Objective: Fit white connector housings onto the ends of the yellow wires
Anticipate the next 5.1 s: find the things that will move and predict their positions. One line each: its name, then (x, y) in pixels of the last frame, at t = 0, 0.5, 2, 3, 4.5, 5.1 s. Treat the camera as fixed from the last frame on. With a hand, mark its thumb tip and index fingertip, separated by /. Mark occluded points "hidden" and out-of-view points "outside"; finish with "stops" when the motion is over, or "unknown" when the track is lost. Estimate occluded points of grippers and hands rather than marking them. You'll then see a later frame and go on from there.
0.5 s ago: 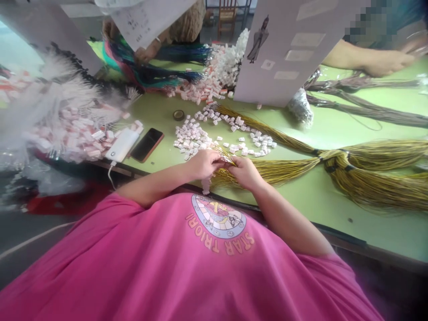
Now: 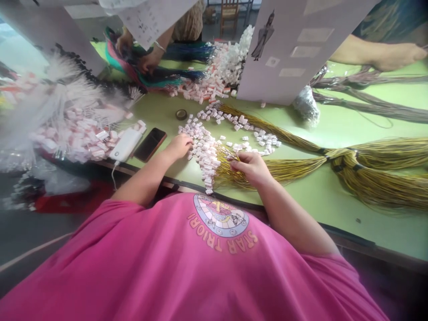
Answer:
left hand: (191, 145)/(193, 146) (219, 166)/(222, 162) (201, 155)/(204, 152) (224, 166)/(224, 163) (224, 166)/(223, 166) (185, 148)/(190, 147)

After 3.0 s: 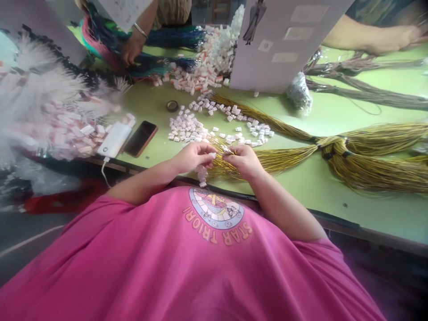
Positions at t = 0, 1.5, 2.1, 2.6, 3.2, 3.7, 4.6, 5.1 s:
white connector housing: hidden hidden hidden (207, 153) (212, 151) (216, 155) hidden hidden
white connector housing: hidden hidden hidden hidden hidden hidden (191, 141) (214, 152)
left hand: (216, 157)/(216, 154) (216, 158)/(216, 158) (177, 141)/(183, 139) (205, 152)/(205, 149) (212, 154)/(214, 150) (217, 159)/(216, 160) (192, 143)/(194, 144) (214, 155)/(217, 151)

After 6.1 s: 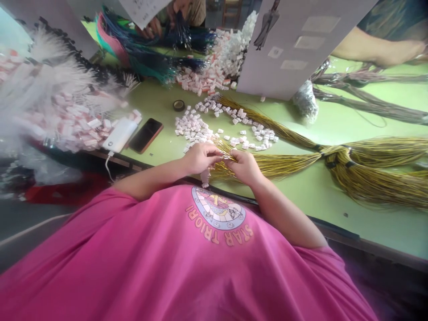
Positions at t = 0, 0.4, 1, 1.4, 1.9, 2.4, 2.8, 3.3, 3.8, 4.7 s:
white connector housing: hidden hidden (211, 146) (219, 152) (223, 155) hidden hidden hidden hidden hidden
left hand: (222, 159)/(219, 161) (190, 138)/(191, 130) (210, 147)/(209, 147) (220, 154)/(221, 152) (222, 158)/(220, 159) (202, 145)/(205, 141) (184, 131)/(182, 131) (218, 155)/(217, 148) (221, 160)/(220, 157) (195, 140)/(195, 138)

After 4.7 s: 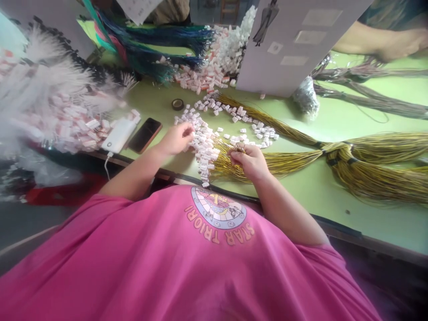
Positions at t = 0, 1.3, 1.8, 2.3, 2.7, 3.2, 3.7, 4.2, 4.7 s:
white connector housing: (192, 132) (218, 153) (222, 157) hidden hidden hidden hidden hidden hidden
white connector housing: hidden hidden hidden hidden (214, 150) (218, 149) (223, 157) hidden hidden
left hand: (195, 139)/(194, 137) (218, 155)/(221, 151) (221, 160)/(222, 159) (188, 137)/(192, 136) (213, 149)/(214, 145) (218, 152)/(218, 147) (221, 159)/(222, 156) (183, 128)/(181, 124) (182, 134)/(182, 132)
right hand: (231, 154)/(228, 157) (227, 157)/(229, 162) (224, 160)/(226, 164) (230, 157)/(227, 157) (230, 155)/(229, 160) (227, 155)/(226, 158) (225, 159)/(222, 162) (228, 157)/(227, 156) (229, 153)/(226, 156)

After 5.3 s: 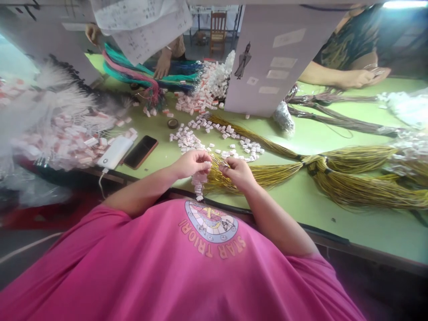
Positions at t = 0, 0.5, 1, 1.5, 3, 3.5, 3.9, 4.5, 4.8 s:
white connector housing: (209, 164) (211, 164) (213, 169) (214, 172) hidden hidden hidden hidden hidden
left hand: (212, 167)/(210, 165) (215, 168)/(214, 163) (214, 171)/(215, 169) (213, 172)/(215, 171) (209, 168)/(210, 164) (211, 171)/(212, 167) (214, 173)/(216, 171) (210, 172)/(212, 171) (179, 145)/(177, 141)
right hand: (219, 167)/(221, 171) (217, 170)/(221, 175) (215, 172)/(218, 175) (219, 177)/(216, 177) (219, 174)/(217, 177) (217, 170)/(219, 176) (214, 173)/(217, 179) (216, 173)/(214, 178) (219, 170)/(215, 169)

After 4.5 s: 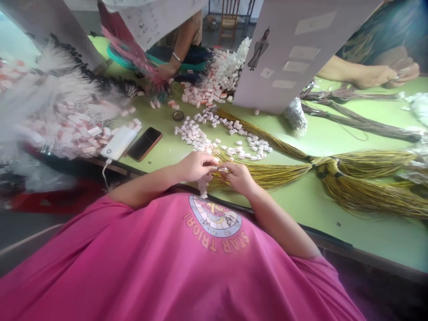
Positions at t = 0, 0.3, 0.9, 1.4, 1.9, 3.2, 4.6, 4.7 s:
white connector housing: hidden hidden (209, 155) (217, 162) (216, 163) hidden hidden hidden
left hand: (216, 169)/(218, 168) (184, 138)/(183, 134) (207, 153)/(210, 152) (216, 164)/(217, 160) (216, 166)/(218, 162) (189, 158)/(186, 158) (220, 167)/(222, 164) (220, 167)/(221, 165)
right hand: (222, 171)/(220, 175) (226, 167)/(222, 166) (224, 169)/(220, 169) (225, 169)/(222, 168) stops

